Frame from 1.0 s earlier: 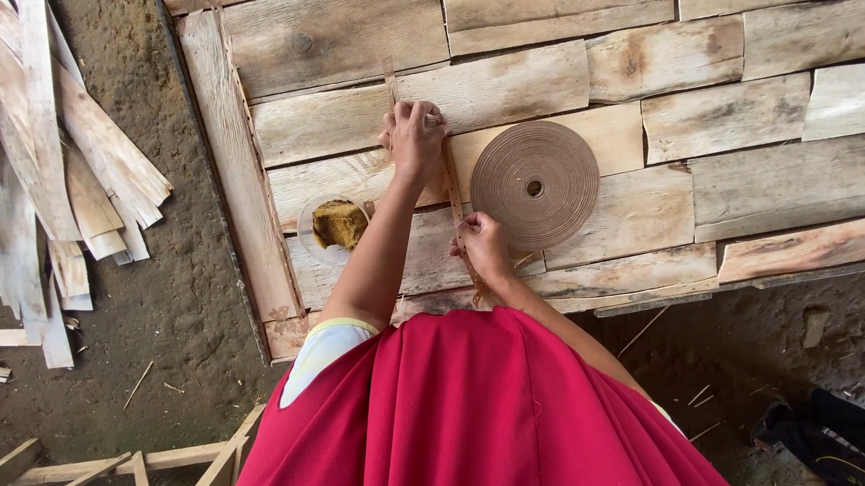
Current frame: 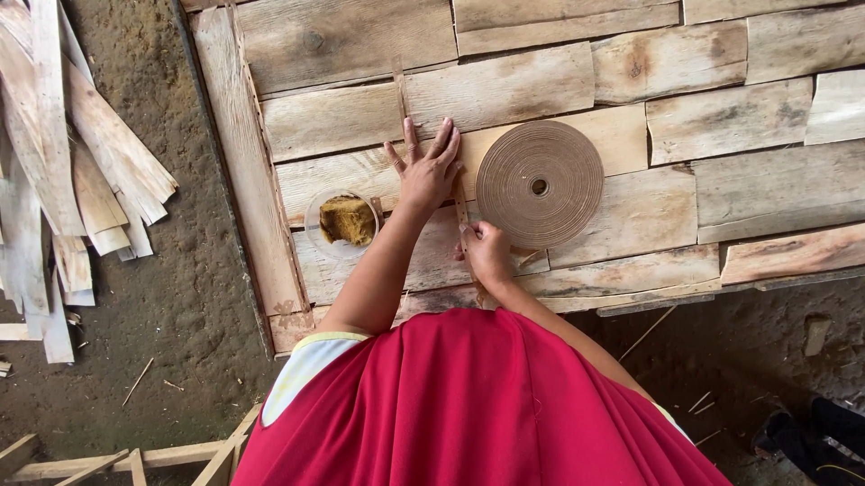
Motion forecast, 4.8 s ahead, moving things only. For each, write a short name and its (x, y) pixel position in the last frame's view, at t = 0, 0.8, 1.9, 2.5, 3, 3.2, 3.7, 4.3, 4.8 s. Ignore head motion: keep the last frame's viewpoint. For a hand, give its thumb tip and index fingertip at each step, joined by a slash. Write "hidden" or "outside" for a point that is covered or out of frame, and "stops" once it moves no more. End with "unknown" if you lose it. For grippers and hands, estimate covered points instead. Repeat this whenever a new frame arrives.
perforated brown tape strip: (464, 220) (466, 225) (553, 221) (550, 141) (544, 154) (538, 156) (455, 224) (363, 216) (346, 200)
left hand: (460, 165)/(459, 133) (463, 189)/(466, 160) (467, 222)/(447, 147) (466, 224)/(451, 148) (466, 224)/(448, 145) (469, 226)/(449, 148) (486, 254)/(484, 213) (316, 282)/(333, 296) (305, 265)/(315, 276)
right hand: (457, 228)/(454, 236) (461, 228)/(457, 235) (474, 146)/(506, 117) (441, 124)/(484, 90) (463, 169)/(473, 129) (469, 198)/(464, 157) (481, 221)/(457, 196) (458, 164)/(424, 148) (342, 268)/(310, 238)

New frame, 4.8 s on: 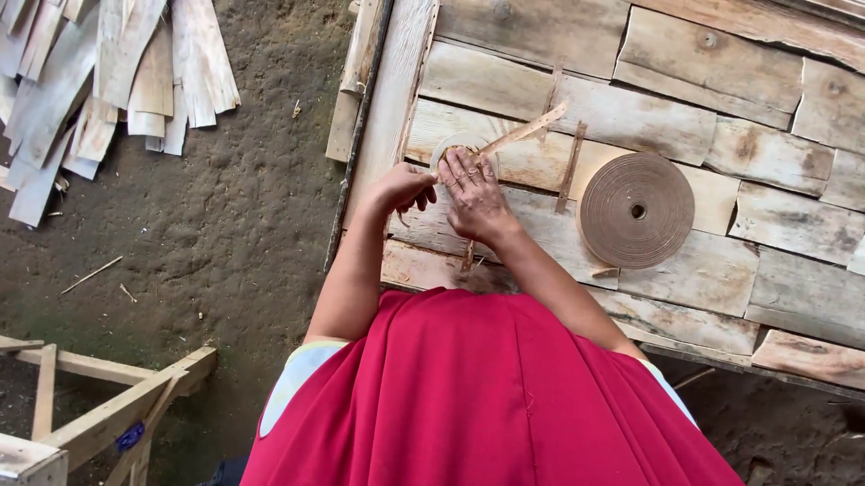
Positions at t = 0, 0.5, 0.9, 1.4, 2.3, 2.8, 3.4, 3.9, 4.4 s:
large brown paper tape roll: (637, 211) (637, 211) (637, 211) (637, 211) (640, 207) (579, 147) (587, 150) stops
perforated brown tape strip: (497, 143) (443, 172) (490, 200) (744, 186) (728, 210) (717, 202) (663, 233) (645, 246) (642, 249)
left hand: (435, 184)/(436, 199) (447, 157)/(447, 184) (517, 168)/(521, 199) (577, 229)/(577, 195) (651, 206)/(653, 142) (586, 150)/(580, 84) (676, 189)/(671, 184) (655, 208)/(651, 207) (650, 212)/(648, 210)
right hand: (450, 208)/(441, 166) (459, 214)/(456, 169) (512, 217)/(478, 178) (734, 193)/(736, 191) (726, 210)/(725, 216) (725, 186)/(718, 191) (662, 263)/(658, 259) (637, 278)/(632, 277) (631, 282)/(627, 281)

